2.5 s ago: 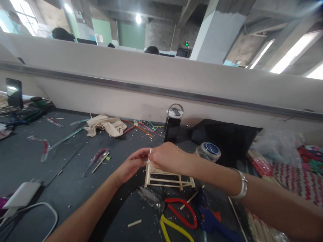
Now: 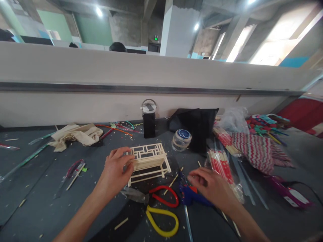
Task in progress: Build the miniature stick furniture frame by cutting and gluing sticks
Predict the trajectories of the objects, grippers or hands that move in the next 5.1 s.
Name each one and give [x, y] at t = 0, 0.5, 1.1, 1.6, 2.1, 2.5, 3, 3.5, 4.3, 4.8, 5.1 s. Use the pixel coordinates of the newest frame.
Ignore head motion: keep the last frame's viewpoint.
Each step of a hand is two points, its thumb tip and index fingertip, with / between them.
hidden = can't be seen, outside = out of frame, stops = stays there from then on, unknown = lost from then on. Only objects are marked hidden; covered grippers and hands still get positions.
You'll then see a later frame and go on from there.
blue hot glue gun: [189, 194] [190, 191] [194, 160] [150, 155] [145, 153] [145, 154] [145, 154] [145, 154] [147, 154] [145, 154] [143, 153]
left hand: [130, 163]/[136, 160] [125, 164]/[133, 159] [124, 167]/[128, 160] stops
right hand: [191, 177]/[191, 177] [200, 195]/[193, 173] [187, 155]/[182, 159] [140, 157]/[150, 172] [136, 157]/[148, 169] [136, 157]/[149, 168] [137, 158]/[150, 168] [137, 158]/[147, 168] [139, 158]/[151, 168] [137, 158]/[144, 168] [135, 158]/[147, 167]

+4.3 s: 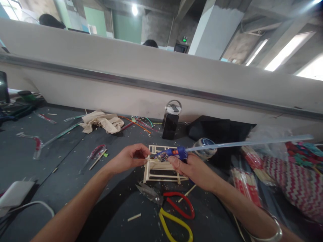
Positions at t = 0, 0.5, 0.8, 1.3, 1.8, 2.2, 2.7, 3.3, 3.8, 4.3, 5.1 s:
blue hot glue gun: [177, 155] [174, 154] [173, 153] [173, 153] [188, 156] [219, 163] [225, 168] stops
right hand: [168, 157]/[178, 171] [166, 157]/[169, 168] [164, 156]/[174, 169] [164, 157]/[170, 167] [178, 157]/[186, 173] [210, 161]/[210, 178] [216, 165]/[216, 181] stops

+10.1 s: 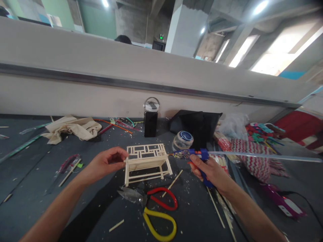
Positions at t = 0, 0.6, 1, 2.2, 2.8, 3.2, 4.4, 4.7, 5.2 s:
blue hot glue gun: [199, 157] [197, 157] [196, 157] [196, 156] [194, 156] [192, 156] [189, 156] stops
right hand: [190, 156]/[194, 170] [188, 156]/[192, 171] [186, 157]/[191, 172] [187, 156]/[191, 172] [185, 156]/[189, 171] [183, 155]/[188, 171] [181, 156]/[186, 172] stops

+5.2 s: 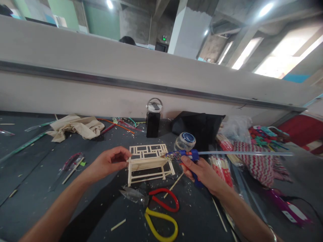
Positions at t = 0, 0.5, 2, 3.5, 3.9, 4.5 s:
blue hot glue gun: [190, 157] [189, 156] [187, 156] [178, 179] [173, 180] [167, 180]
right hand: [182, 156]/[187, 173] [181, 156]/[188, 174] [179, 156]/[186, 173] [189, 182]/[183, 176] [184, 178]/[181, 179] [178, 179]/[175, 180]

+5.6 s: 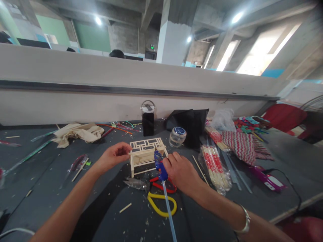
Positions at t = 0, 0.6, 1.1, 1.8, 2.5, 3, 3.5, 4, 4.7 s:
blue hot glue gun: [161, 167] [161, 168] [162, 168] [157, 169] [149, 171] [147, 171] stops
right hand: [170, 164]/[167, 166] [170, 165]/[168, 166] [170, 164]/[168, 166] [164, 165]/[163, 167] [157, 168]/[155, 168] [155, 167]/[153, 167] [156, 167]/[154, 167] [155, 167]/[153, 168] [153, 167]/[152, 168]

